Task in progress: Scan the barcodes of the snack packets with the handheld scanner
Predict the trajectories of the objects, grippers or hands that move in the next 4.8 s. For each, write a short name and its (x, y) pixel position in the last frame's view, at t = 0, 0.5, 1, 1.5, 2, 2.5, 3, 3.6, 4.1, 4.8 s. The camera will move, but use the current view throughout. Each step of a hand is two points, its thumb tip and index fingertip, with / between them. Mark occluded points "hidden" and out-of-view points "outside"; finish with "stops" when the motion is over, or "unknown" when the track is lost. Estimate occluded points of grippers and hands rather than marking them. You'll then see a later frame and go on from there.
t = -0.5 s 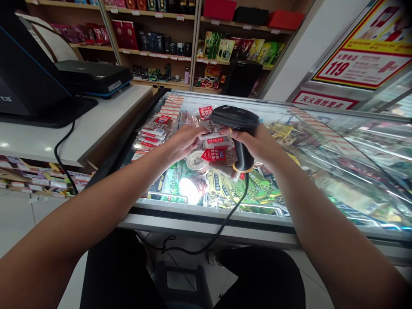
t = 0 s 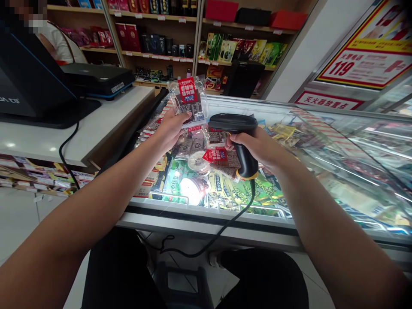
black and yellow barcode scanner: (241, 142) (242, 139) (242, 138) (247, 131) (240, 143) (251, 132) (246, 141) (253, 126) (242, 141) (246, 137)
clear snack packet with red label: (189, 100) (182, 128) (189, 136) hidden hidden hidden hidden hidden hidden hidden
clear snack packet with red label: (218, 136) (218, 136) (218, 134) (209, 125) (193, 111) (191, 129) (191, 133) hidden hidden hidden
clear snack packet with red label: hidden hidden hidden hidden hidden (221, 135) (221, 135) (222, 124) (191, 108) (190, 128)
left hand: (191, 114)/(190, 109) (181, 127)/(179, 113) (214, 142)/(211, 140) (201, 131)/(201, 124) (189, 122)/(189, 113) (183, 126)/(186, 124) (206, 151)/(205, 138) (214, 128)/(206, 121) (189, 114)/(188, 107) (188, 126)/(184, 111)
right hand: (228, 137)/(228, 141) (230, 132)/(229, 139) (232, 130)/(229, 137) (239, 123)/(232, 129) (223, 136)/(230, 144) (239, 123)/(240, 128) (235, 132)/(239, 137) (246, 116)/(234, 118) (226, 136)/(232, 140) (234, 131)/(235, 138)

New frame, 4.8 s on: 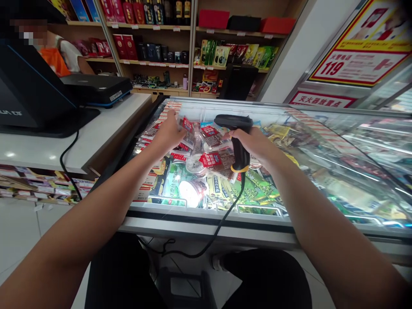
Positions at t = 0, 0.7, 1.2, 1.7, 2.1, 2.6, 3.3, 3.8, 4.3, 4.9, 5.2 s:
black and yellow barcode scanner: (239, 139) (238, 140) (235, 145) (241, 135) (243, 130) (237, 141) (237, 143) (241, 141) (251, 125) (236, 141) (234, 143)
clear snack packet with red label: (212, 137) (212, 137) (212, 137) (218, 132) (213, 122) (190, 107) (187, 136) (185, 134) (185, 134) hidden hidden
clear snack packet with red label: hidden hidden hidden hidden hidden (217, 139) (217, 139) (217, 139) (221, 126) (188, 109) (190, 109)
left hand: (184, 131)/(180, 117) (200, 155)/(209, 146) (202, 157)/(212, 146) (203, 152)/(212, 142) (207, 133)/(205, 127) (184, 117)/(187, 117) (179, 136)/(178, 125) (201, 157)/(203, 148) (211, 140)/(207, 142) (185, 118)/(184, 112) (186, 120)/(185, 115)
right hand: (227, 134)/(229, 140) (228, 131)/(226, 133) (223, 134)/(223, 138) (232, 125)/(228, 130) (236, 119)/(228, 122) (224, 138)/(230, 144) (225, 136)/(229, 139) (230, 133)/(231, 136) (247, 115)/(236, 120) (223, 140)/(227, 140) (219, 142)/(225, 142)

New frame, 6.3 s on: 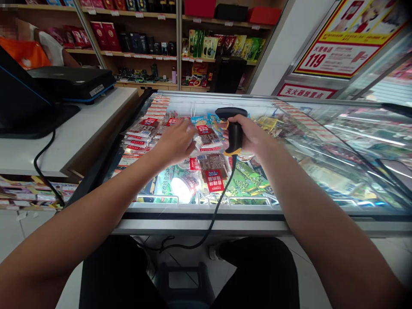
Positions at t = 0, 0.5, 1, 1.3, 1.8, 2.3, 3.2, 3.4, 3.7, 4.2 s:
black and yellow barcode scanner: (234, 129) (231, 132) (229, 126) (229, 133) (227, 137) (226, 138) (227, 147) (227, 147) (229, 150) (247, 127)
clear snack packet with red label: (208, 137) (212, 134) (194, 121) (176, 109) (173, 105) (148, 125) (146, 129) stops
clear snack packet with red label: (213, 173) (213, 173) (213, 173) (213, 173) (213, 173) (213, 173) (211, 176) (212, 171) (218, 162) (223, 144)
left hand: (195, 144)/(197, 138) (218, 162)/(215, 153) (191, 122)/(191, 117) (175, 109)/(176, 102) (171, 105)/(171, 99) (148, 114)/(140, 114) (207, 186)/(202, 164) (207, 179)/(204, 158) (211, 170)/(212, 151) (212, 166)/(213, 139)
right hand: (226, 120)/(223, 123) (222, 122)/(219, 123) (220, 119)/(214, 122) (216, 131)/(221, 133) (214, 135)/(218, 135) (213, 134)/(212, 135) (214, 148)/(219, 149) (213, 148)/(217, 148) (216, 148)/(219, 148) (235, 121)/(233, 122)

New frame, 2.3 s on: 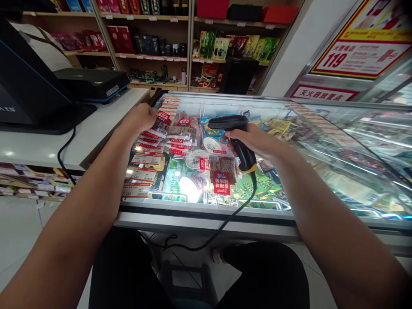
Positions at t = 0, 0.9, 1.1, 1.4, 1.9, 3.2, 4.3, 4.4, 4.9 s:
black and yellow barcode scanner: (238, 140) (238, 149) (239, 149) (240, 151) (260, 129) (240, 138) (242, 135) stops
clear snack packet with red label: (223, 175) (223, 176) (224, 172) (230, 163) (235, 146) (187, 97) (188, 97) (187, 96) (156, 124)
left hand: (160, 114)/(153, 114) (216, 186)/(212, 164) (217, 180)/(214, 159) (221, 171)/(222, 152) (222, 167)/(224, 140) (187, 106)/(186, 99) (187, 110)/(186, 100) (187, 107)/(185, 99) (154, 112)/(147, 118)
right hand: (224, 135)/(223, 137) (225, 149)/(230, 150) (224, 149)/(228, 149) (226, 150)/(230, 149) (247, 123)/(245, 124) (224, 131)/(230, 137) (226, 128)/(233, 135) (226, 128)/(233, 135) (229, 131)/(232, 136)

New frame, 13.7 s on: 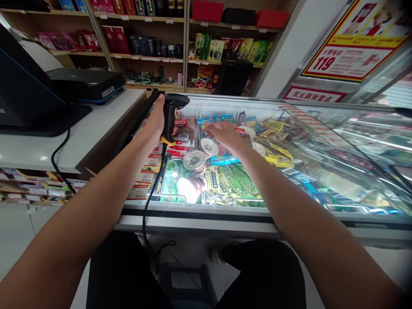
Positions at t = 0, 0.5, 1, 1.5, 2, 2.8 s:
black and yellow barcode scanner: (171, 114) (175, 118) (195, 127) (196, 128) (197, 126) (183, 115)
clear snack packet with red label: (183, 131) (185, 130) (212, 109) (214, 110) (216, 110) (234, 134)
left hand: (161, 92)/(180, 110) (168, 94)/(185, 114) (187, 95)/(203, 122) (190, 94)/(204, 124) (194, 97)/(205, 123) (176, 88)/(189, 114)
right hand: (206, 125)/(206, 132) (193, 131)/(196, 136) (217, 113)/(220, 120) (219, 113)/(220, 121) (223, 112)/(225, 118) (195, 131)/(204, 141)

